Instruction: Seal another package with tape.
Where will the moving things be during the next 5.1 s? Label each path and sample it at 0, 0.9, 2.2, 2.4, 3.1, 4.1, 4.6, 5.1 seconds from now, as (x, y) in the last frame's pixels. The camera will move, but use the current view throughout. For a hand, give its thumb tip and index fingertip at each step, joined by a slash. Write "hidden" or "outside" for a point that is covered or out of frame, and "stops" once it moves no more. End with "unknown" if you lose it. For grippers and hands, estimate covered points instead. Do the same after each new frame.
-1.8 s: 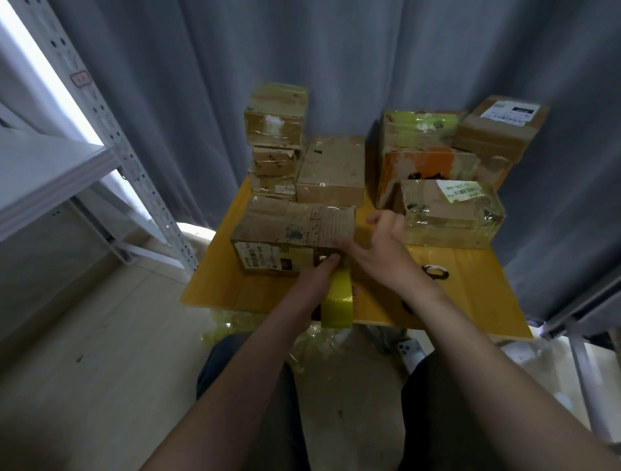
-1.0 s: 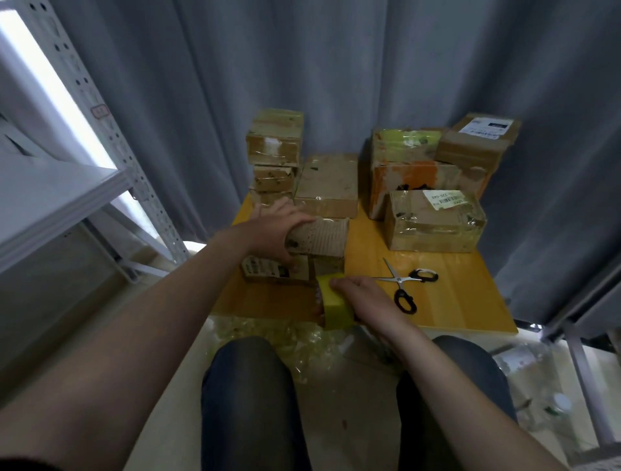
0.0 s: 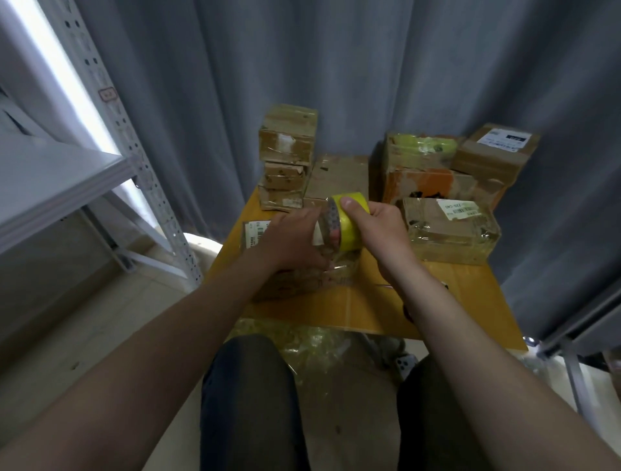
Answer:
yellow tape roll: (345, 222) (348, 294) (362, 267) (356, 262) (336, 224) (347, 323) (350, 330) (350, 330)
worn oblong cardboard box with side label: (296, 257) (301, 253) (297, 268) (294, 279) (300, 268) stops
left hand: (333, 266)/(323, 214) (330, 266)/(321, 205) (331, 247)/(329, 228) (325, 260)/(322, 253) (322, 280)/(316, 232) (320, 278)/(317, 215) (315, 271)/(318, 215) (321, 267)/(317, 216)
right hand: (345, 198)/(339, 220) (343, 251)/(369, 220) (349, 273)/(355, 275) (362, 263)/(357, 267) (336, 199)/(331, 214) (337, 291)/(356, 297) (300, 271)/(318, 241) (307, 245)/(323, 224)

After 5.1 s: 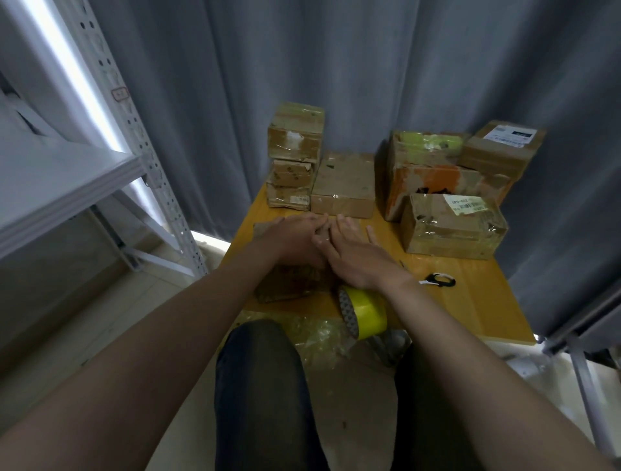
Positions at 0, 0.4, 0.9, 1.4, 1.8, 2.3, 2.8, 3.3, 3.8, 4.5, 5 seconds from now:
yellow tape roll: (362, 311) (353, 307) (368, 244) (349, 212) (358, 257) (353, 295) (357, 295) (355, 289) (350, 232) (357, 245) (343, 288)
worn oblong cardboard box with side label: (306, 260) (306, 259) (300, 257) (304, 259) (301, 256) (307, 252) (302, 259) (306, 256) (314, 271) (311, 253) (310, 245)
left hand: (330, 261)/(326, 212) (333, 264)/(327, 216) (337, 236)/(311, 236) (339, 263)/(321, 223) (337, 259)/(319, 219) (336, 262)/(320, 208) (329, 262)/(323, 208) (334, 266)/(321, 212) (341, 238)/(319, 243) (335, 265)/(327, 211) (325, 261)/(325, 207)
right hand: (317, 238)/(332, 219) (339, 279)/(349, 230) (371, 245)/(363, 242) (354, 201)/(348, 221) (362, 229)/(374, 258) (352, 264)/(373, 250) (310, 221)/(319, 207) (361, 262)/(359, 233) (353, 258)/(354, 251) (365, 240)/(377, 271) (347, 287)/(367, 315)

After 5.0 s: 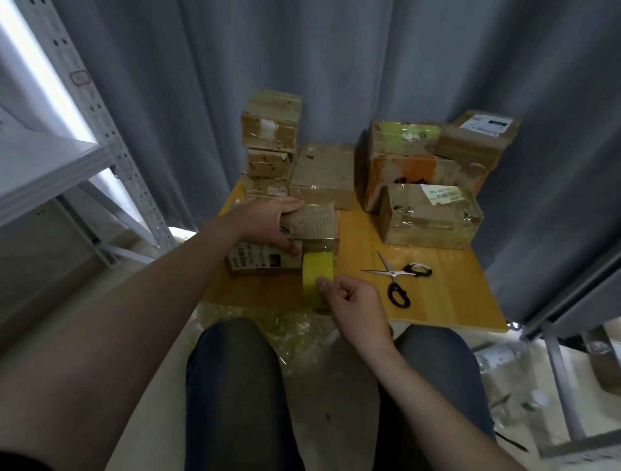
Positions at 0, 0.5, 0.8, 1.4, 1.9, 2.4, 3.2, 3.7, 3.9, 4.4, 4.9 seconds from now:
yellow tape roll: (317, 280) (324, 280) (327, 280) (300, 285) (288, 305) (288, 304) (289, 308) (289, 311) (283, 320) (274, 296) (274, 276)
worn oblong cardboard box with side label: (285, 237) (281, 235) (281, 235) (302, 228) (301, 235) (301, 235) (301, 235) (301, 235) (301, 235) (301, 235) (285, 220)
black-handled scissors: (396, 276) (396, 276) (399, 278) (334, 209) (290, 209) (319, 264) (341, 290) (339, 293) (342, 305) (407, 282) (406, 276)
left hand: (301, 253)/(301, 197) (306, 252)/(297, 258) (329, 250)/(309, 254) (315, 250)/(304, 253) (321, 265)/(307, 264) (307, 266)/(314, 275) (314, 275)/(315, 279) (314, 275)/(317, 282) (312, 289)/(313, 299) (298, 264)/(300, 272) (271, 241)/(284, 248)
right hand: (320, 279)/(340, 307) (363, 268)/(364, 260) (395, 284)/(407, 276) (343, 222)/(342, 222) (296, 222)/(306, 214) (316, 266)/(318, 269) (336, 296)/(342, 306) (333, 306)/(341, 313) (343, 321)/(340, 314) (414, 303)/(422, 285) (314, 231)/(325, 210)

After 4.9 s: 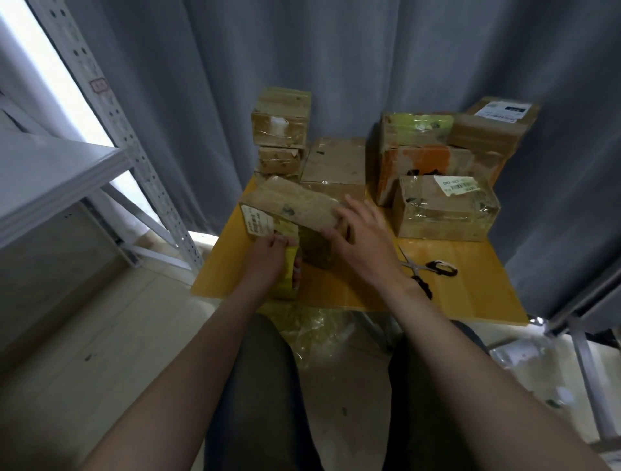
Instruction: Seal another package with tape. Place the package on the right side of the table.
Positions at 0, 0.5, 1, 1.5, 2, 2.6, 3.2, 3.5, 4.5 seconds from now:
yellow tape roll: (287, 271) (290, 269) (289, 270) (269, 189) (298, 142) (340, 161) (396, 196) (401, 206) (280, 135)
worn oblong cardboard box with side label: (296, 216) (294, 214) (292, 217) (334, 178) (337, 106) (336, 145) stops
taped cardboard box with pale green label: (445, 207) (445, 207) (445, 207) (445, 207) (445, 207) (445, 207) (444, 207) (440, 207) (347, 95)
left hand: (284, 236)/(297, 243) (285, 232)/(298, 239) (286, 237)/(298, 245) (256, 149)/(271, 158) (302, 110)/(305, 111) (350, 136)/(353, 135) (395, 168)/(403, 172) (406, 176)/(408, 181) (280, 100)/(285, 108)
right hand: (326, 226)/(336, 204) (303, 235)/(302, 209) (313, 243)/(300, 214) (360, 216)/(375, 191) (333, 113)/(356, 105) (364, 125)/(368, 132) (476, 202)/(477, 210) (477, 194)/(476, 213) (321, 72)/(348, 100)

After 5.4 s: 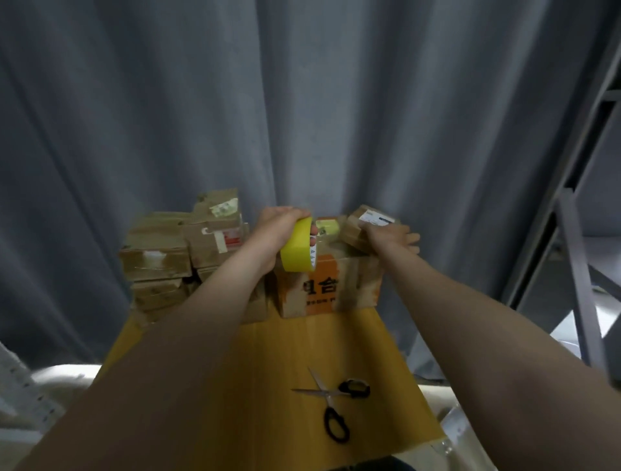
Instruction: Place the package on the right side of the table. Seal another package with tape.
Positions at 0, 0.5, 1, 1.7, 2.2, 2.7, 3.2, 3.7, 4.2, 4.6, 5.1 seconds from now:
yellow tape roll: (299, 245) (282, 258) (135, 429) outside outside outside outside outside outside outside outside
flat brown box with white shipping label: (371, 227) (369, 219) (259, 324) (216, 421) outside stops
left hand: (308, 214)/(310, 220) (292, 228)/(294, 232) (186, 348)/(189, 365) (157, 444)/(173, 445) outside/(199, 466) outside/(173, 446) outside (186, 466)/(166, 459) outside outside outside
right hand: (361, 220)/(397, 229) (384, 227)/(397, 224) (305, 282)/(296, 294) (263, 440)/(236, 412) (178, 469)/(183, 439) (175, 431)/(175, 441) (183, 366)/(188, 371) (190, 370)/(197, 375) (188, 396)/(198, 390) outside (164, 434)/(179, 391)

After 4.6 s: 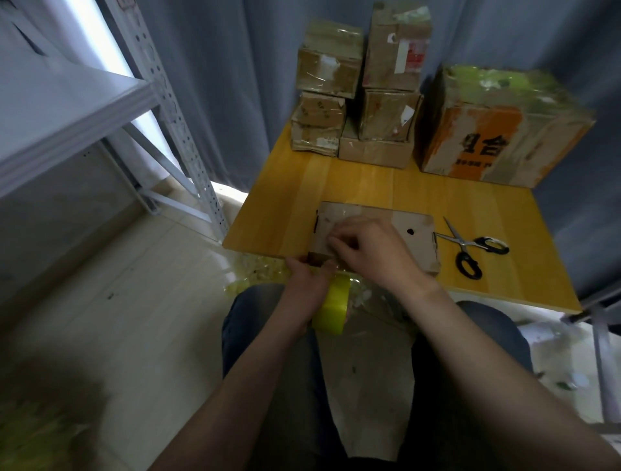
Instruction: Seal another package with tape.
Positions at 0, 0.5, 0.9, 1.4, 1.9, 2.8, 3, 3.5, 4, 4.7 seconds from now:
yellow tape roll: (332, 303) (339, 301) (338, 297) (339, 297) (374, 258) (391, 249) (398, 225) (393, 246) (385, 235) (347, 184)
flat brown box with white shipping label: (375, 239) (375, 239) (375, 239) (389, 245) (406, 219) (425, 206) (426, 197) (424, 204) (425, 196) (383, 207)
left hand: (335, 256)/(309, 254) (339, 256)/(302, 253) (328, 255)/(316, 256) (330, 263)/(346, 228) (356, 241)/(352, 204) (361, 228)/(360, 189) (362, 221)/(363, 188) (364, 215)/(366, 184) (368, 205)/(396, 182) (343, 238)/(323, 176)
right hand: (334, 237)/(328, 237) (325, 216)/(332, 194) (367, 178)/(360, 220) (334, 282)/(355, 309) (389, 226)/(373, 248) (400, 212)/(385, 237) (404, 175)/(393, 220) (394, 216)/(382, 246) (391, 203)/(378, 230) (350, 186)/(345, 192)

